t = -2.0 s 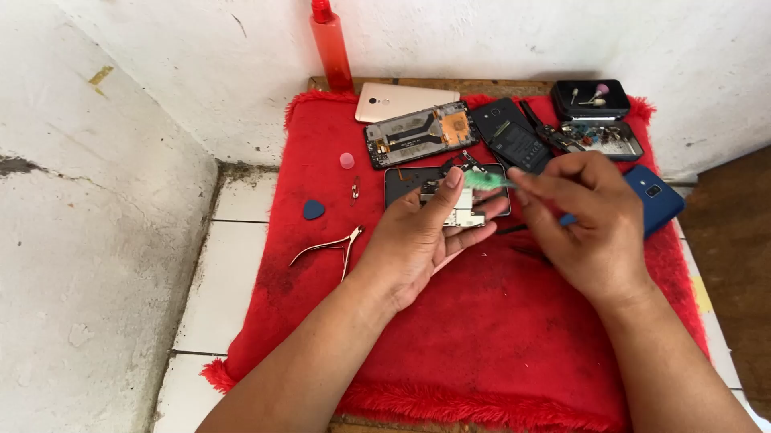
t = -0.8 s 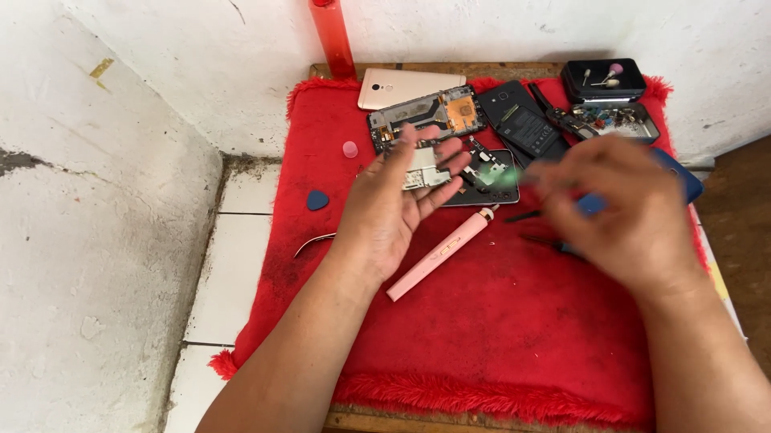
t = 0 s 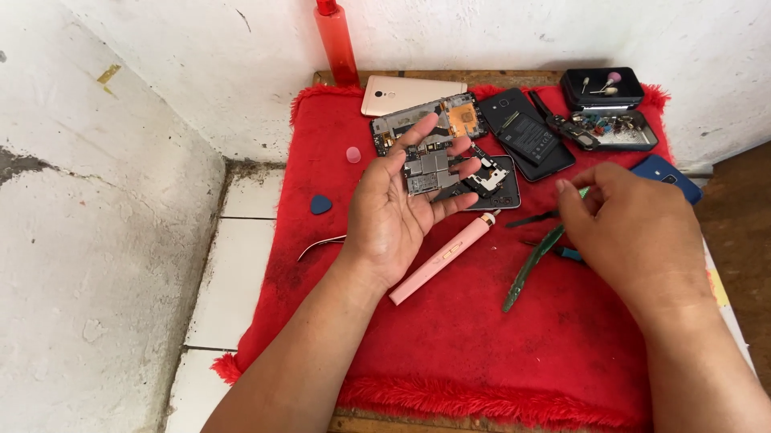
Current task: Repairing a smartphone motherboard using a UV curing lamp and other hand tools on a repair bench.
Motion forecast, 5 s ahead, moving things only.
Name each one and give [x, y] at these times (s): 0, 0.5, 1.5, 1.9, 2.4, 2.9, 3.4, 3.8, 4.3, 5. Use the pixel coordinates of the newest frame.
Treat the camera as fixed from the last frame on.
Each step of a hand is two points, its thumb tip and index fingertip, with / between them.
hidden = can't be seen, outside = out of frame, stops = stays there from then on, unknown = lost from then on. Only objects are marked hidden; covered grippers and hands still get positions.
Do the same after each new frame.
smartphone motherboard: [429, 168] [434, 157] [468, 281] [468, 281] [468, 281] [468, 281] [468, 281] [468, 281] [468, 281] [495, 209]
green toothbrush: [541, 249] [537, 266] stops
pink pen-shaped tool with light: [442, 259] [442, 259] [648, 179] [609, 196] [626, 204] [769, 190] outside [553, 181] [507, 252] [510, 271]
red spray bottle: [336, 42] [336, 42] [336, 42] [336, 42] [336, 42] [336, 42] [336, 42] [336, 42] [354, 14] [449, 153]
small metal tool bit: [498, 212] [498, 212] [516, 177] [489, 205] [513, 166] [538, 126] hidden hidden hidden hidden
left hand: [402, 154]/[433, 117] [408, 139]/[438, 112] [467, 210]/[443, 200] [496, 215]/[496, 201] [520, 216]/[513, 228] [546, 131]/[539, 122] [631, 62]/[617, 74] outside [367, 19]/outside [441, 179]/[447, 103]
right hand: [567, 190]/[580, 198] [479, 233]/[518, 226] [603, 153]/[598, 161] [583, 178]/[548, 184] [569, 188]/[532, 200] [738, 134]/[697, 146] [760, 142]/[727, 149] [552, 195]/[544, 175] [487, 279]/[496, 251] [508, 240]/[506, 186]

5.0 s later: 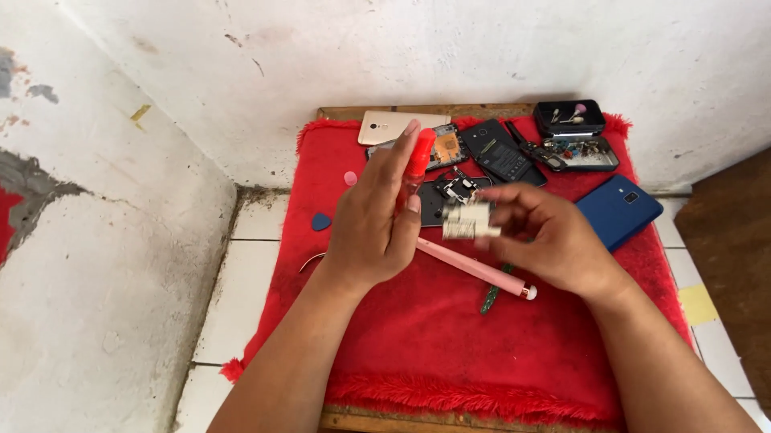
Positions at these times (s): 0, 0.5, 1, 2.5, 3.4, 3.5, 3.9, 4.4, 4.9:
smartphone motherboard: [469, 220] [472, 194] [475, 202] [473, 184] [461, 199] [465, 195] [466, 200] [466, 204] [433, 216]
red spray bottle: [416, 168] hidden hidden [335, 80] stops
left hand: [412, 191]/[411, 130] [429, 225]/[454, 175] [455, 235]/[475, 171] [332, 72]/[317, 44] [339, 69]/[289, 36] [397, 108]/[388, 81] [385, 164]/[402, 159] [415, 185]/[424, 166] [393, 167]/[451, 177]
right hand: [480, 246]/[477, 200] [473, 222]/[488, 171] [469, 222]/[474, 173] [478, 211]/[502, 158] [470, 227]/[475, 178] [474, 225]/[482, 173] [479, 232]/[484, 182] [478, 235]/[480, 184] [463, 234]/[482, 176]

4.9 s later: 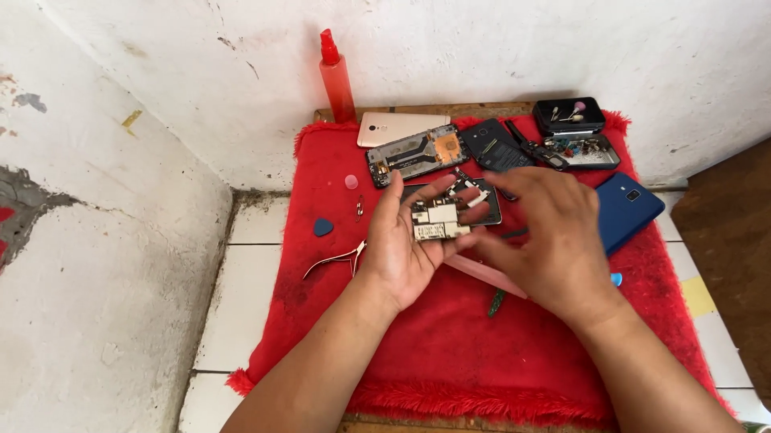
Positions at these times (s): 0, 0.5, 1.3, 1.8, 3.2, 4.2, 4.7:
smartphone motherboard: [437, 220] [370, 184] [435, 216] [438, 217] stops
pink pen-shaped tool with light: [487, 274] [533, 183] [588, 162] [590, 161] [608, 160] [605, 159] [578, 180]
left hand: [396, 172]/[454, 180] [302, 160]/[356, 151] [372, 182]/[434, 176] [373, 183]/[435, 177] [373, 183]/[436, 177] [374, 184]/[440, 176] [379, 185]/[442, 176]
right hand: [469, 239]/[487, 180] [539, 188]/[515, 202] [575, 186]/[569, 144] [576, 186]/[572, 144] [584, 187]/[589, 156] [585, 182]/[589, 157] [542, 199]/[529, 202]

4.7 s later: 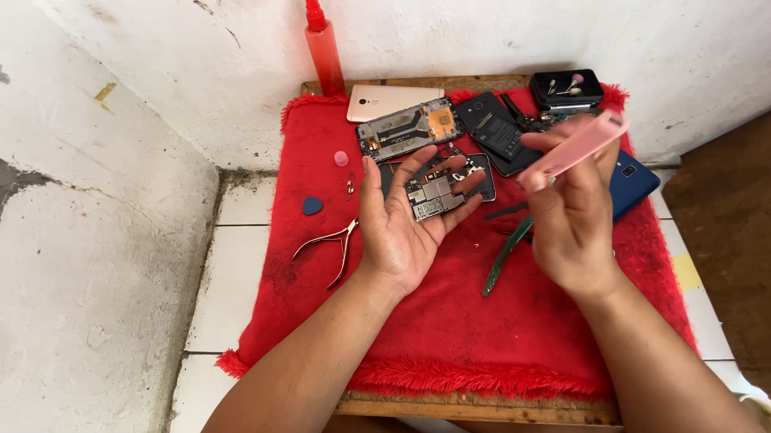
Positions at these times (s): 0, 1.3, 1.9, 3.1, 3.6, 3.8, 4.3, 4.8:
pink pen-shaped tool with light: [573, 150] [509, 204] [511, 206] [567, 254] [590, 250] [599, 249] [622, 245] [533, 218]
left hand: [367, 159]/[432, 150] [375, 160]/[462, 153] stops
right hand: [536, 171]/[522, 176] [478, 206]/[475, 189] [476, 209]/[475, 187] [540, 256]/[507, 229] unknown

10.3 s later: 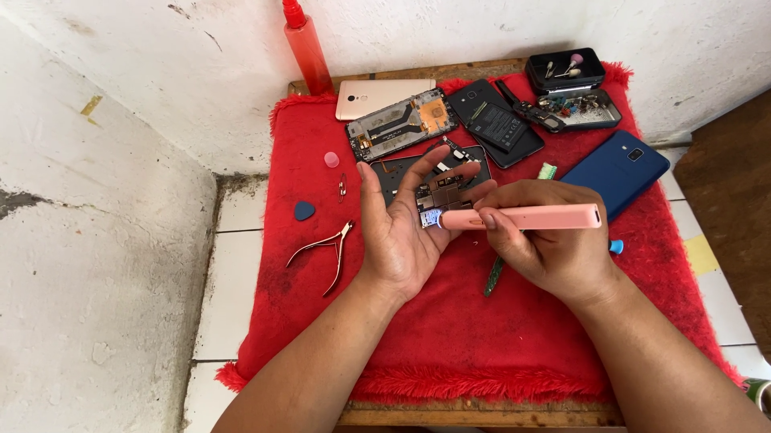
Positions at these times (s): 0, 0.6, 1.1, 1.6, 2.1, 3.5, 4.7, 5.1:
pink pen-shaped tool with light: [518, 218] [523, 216] [528, 215] [527, 212] [541, 203] [562, 191] [525, 223] [535, 216]
right hand: [483, 212]/[482, 205] [486, 205]/[486, 203] [491, 201]/[491, 199] [492, 202]/[490, 191] [508, 188]/[507, 183] [526, 178]/[523, 177] [489, 213]/[487, 206] [495, 205]/[494, 203]

